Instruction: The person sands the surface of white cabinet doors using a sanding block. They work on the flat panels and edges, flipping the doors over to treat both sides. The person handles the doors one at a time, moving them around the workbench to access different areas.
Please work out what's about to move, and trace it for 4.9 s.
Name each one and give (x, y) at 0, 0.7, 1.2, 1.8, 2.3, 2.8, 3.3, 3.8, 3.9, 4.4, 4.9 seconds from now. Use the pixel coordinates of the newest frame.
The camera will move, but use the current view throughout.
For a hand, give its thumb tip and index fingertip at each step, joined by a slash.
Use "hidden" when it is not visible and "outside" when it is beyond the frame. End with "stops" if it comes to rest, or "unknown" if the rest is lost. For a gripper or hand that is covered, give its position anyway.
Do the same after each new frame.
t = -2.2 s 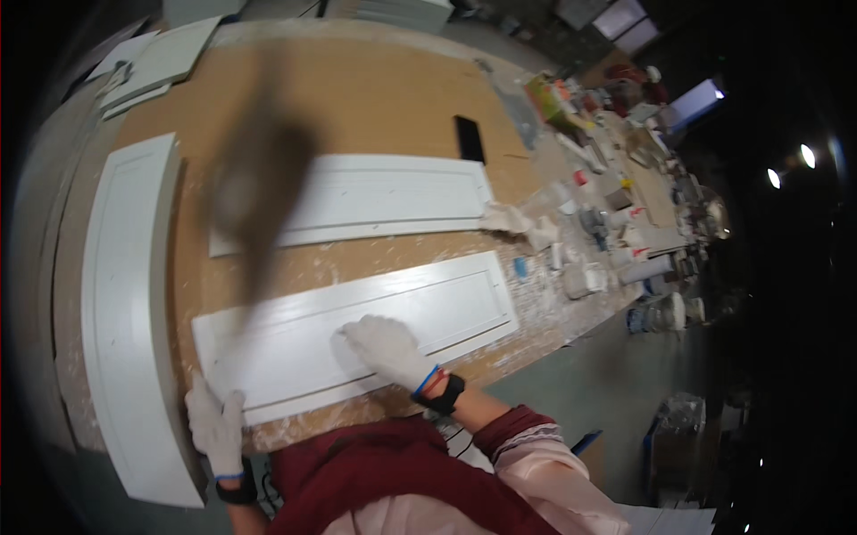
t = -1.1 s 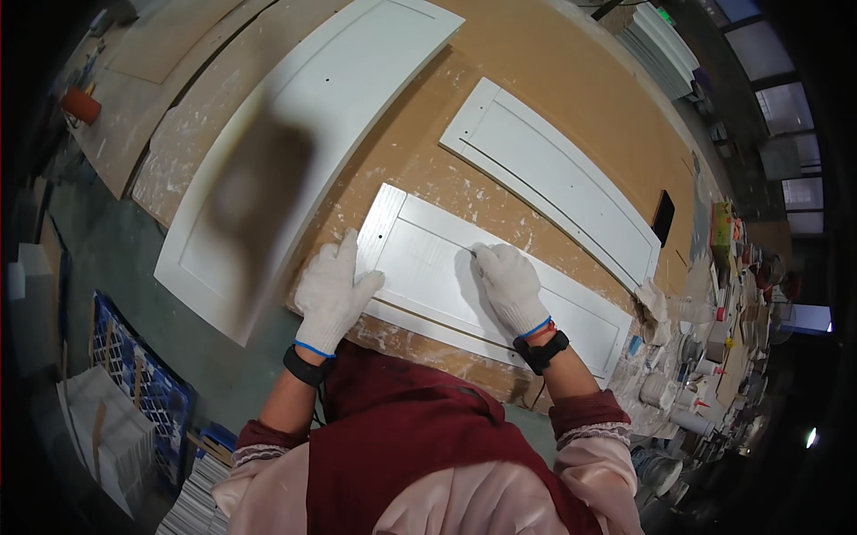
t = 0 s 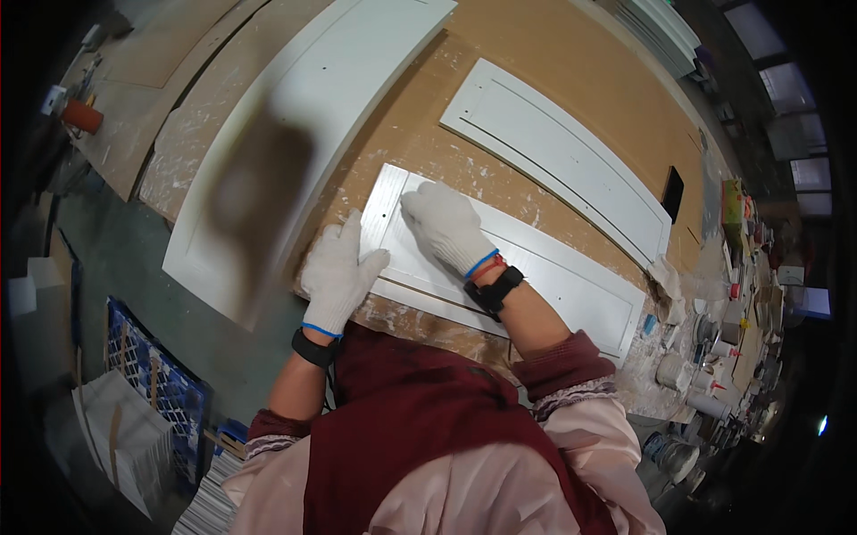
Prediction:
white cabinet door panel: (506, 266) (494, 292) (483, 299) (471, 275) (490, 265) (507, 283) (505, 293) (502, 302) stops
left hand: (382, 259)/(351, 212) (352, 290)/(324, 269) (329, 280)/(320, 292) (367, 394)/(327, 347) (364, 294)/(351, 280) (375, 279)/(366, 292) (388, 287)/(375, 300) (390, 293)/(375, 305) (389, 293)/(374, 307) (386, 299)/(370, 305) (386, 301)/(369, 305)
right hand: (417, 215)/(419, 214) (627, 345)/(633, 344) (623, 343)/(620, 338) (628, 343)/(621, 343) (642, 336)/(651, 329) (505, 354)/(486, 337) (485, 341)/(472, 307) (460, 327)/(459, 320) (456, 331)/(453, 324) (444, 326)/(444, 321) (441, 330)/(435, 319)

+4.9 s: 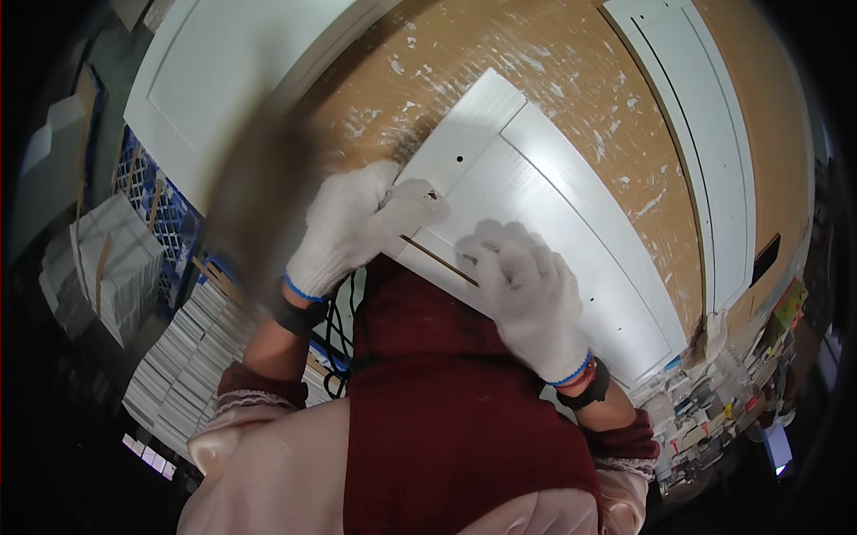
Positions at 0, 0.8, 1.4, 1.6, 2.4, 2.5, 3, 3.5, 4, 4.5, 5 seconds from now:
white cabinet door panel: (558, 245) (567, 236) (575, 233) (580, 233) (561, 233) (561, 233) (561, 233) (578, 244) (580, 222) (599, 248) (601, 253)
thin metal blade: hidden hidden hidden hidden (566, 367) (565, 375) (590, 413) (616, 406) (632, 403) (638, 412) (638, 412)
left hand: (428, 205)/(402, 197) (392, 199)/(397, 151) (405, 201)/(397, 152) (407, 199)/(399, 154) (490, 299)/(519, 270) (488, 372)/(519, 351) (490, 373)/(511, 360) (467, 262)/(531, 260) (482, 251)/(541, 231) (536, 320)/(580, 322) (544, 304)/(595, 302)
right hand: (484, 276)/(485, 260) (488, 211)/(463, 198) (509, 229)/(481, 219) (509, 235)/(484, 221) (553, 376)/(558, 361) (554, 379)/(563, 363) (594, 391)/(604, 382) (624, 382)/(635, 374) (615, 384)/(631, 381) (660, 370)/(672, 368) (666, 368)/(677, 361)

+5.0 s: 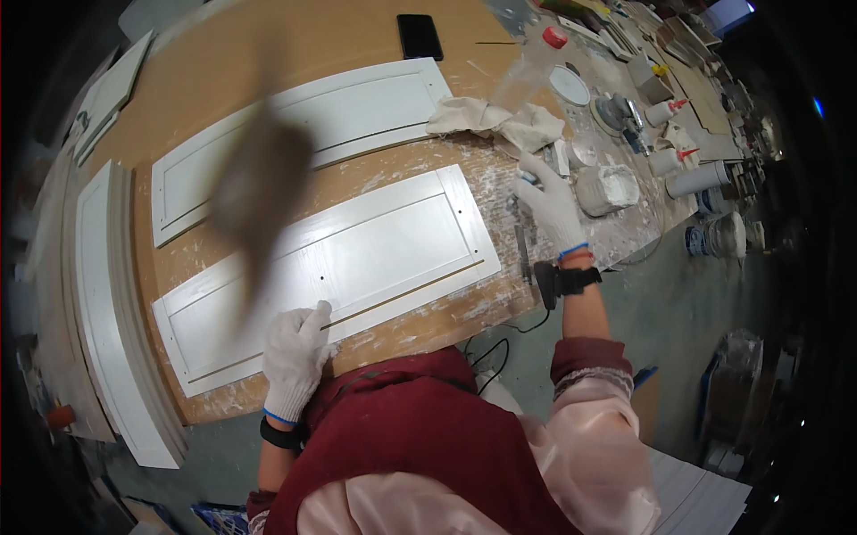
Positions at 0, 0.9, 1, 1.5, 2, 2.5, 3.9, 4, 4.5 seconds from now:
small blue putty scraper: (528, 177) hidden hidden hidden hidden hidden (520, 269) stops
right hand: (514, 184)/(519, 164) (587, 140)/(597, 140) (582, 141)/(594, 141) (582, 142)/(590, 140) (573, 144)/(578, 143) (567, 152)/(577, 152) (522, 272)/(529, 259) stops

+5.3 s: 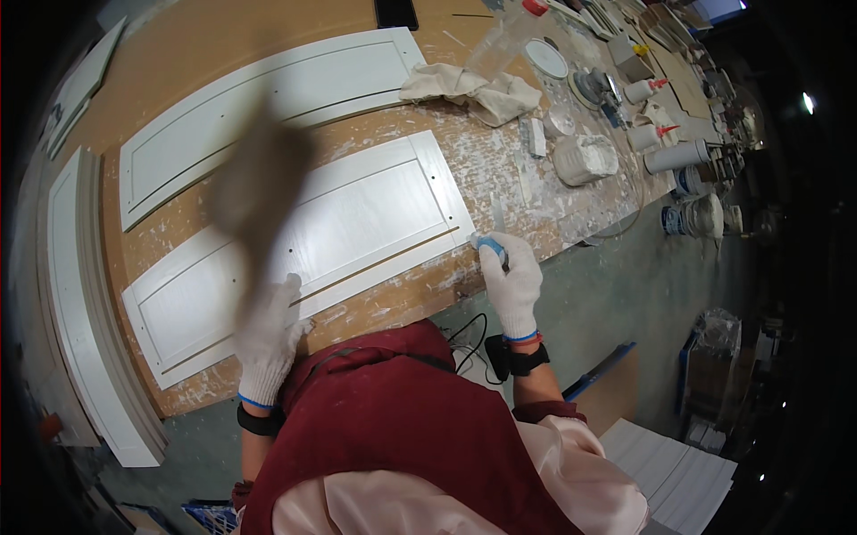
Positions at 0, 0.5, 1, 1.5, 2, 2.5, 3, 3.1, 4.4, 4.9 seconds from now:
small blue putty scraper: (489, 246) (494, 249) (476, 253) (472, 254) (477, 254) (465, 220) (462, 212) (461, 217) (491, 232) (442, 215)
right hand: (488, 248)/(496, 235) (490, 250)/(498, 238) (474, 259)/(481, 245) (470, 259)/(476, 244) (473, 258)/(481, 244) (463, 223)/(470, 211) (459, 214)/(466, 206) (456, 218)/(463, 210) (490, 230)/(493, 222) (433, 219)/(441, 208)

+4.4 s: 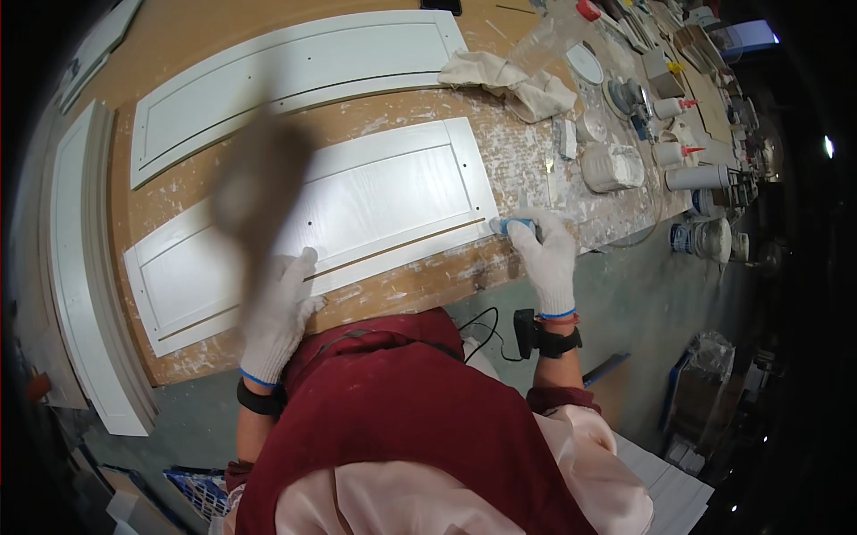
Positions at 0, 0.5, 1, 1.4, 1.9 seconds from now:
small blue putty scraper: (514, 227) (469, 204) (508, 203) (532, 224) (519, 233)
right hand: (514, 225)/(517, 217) (459, 207)/(468, 197) (506, 199)/(512, 192) (535, 221)/(534, 213) (515, 236)/(521, 222)

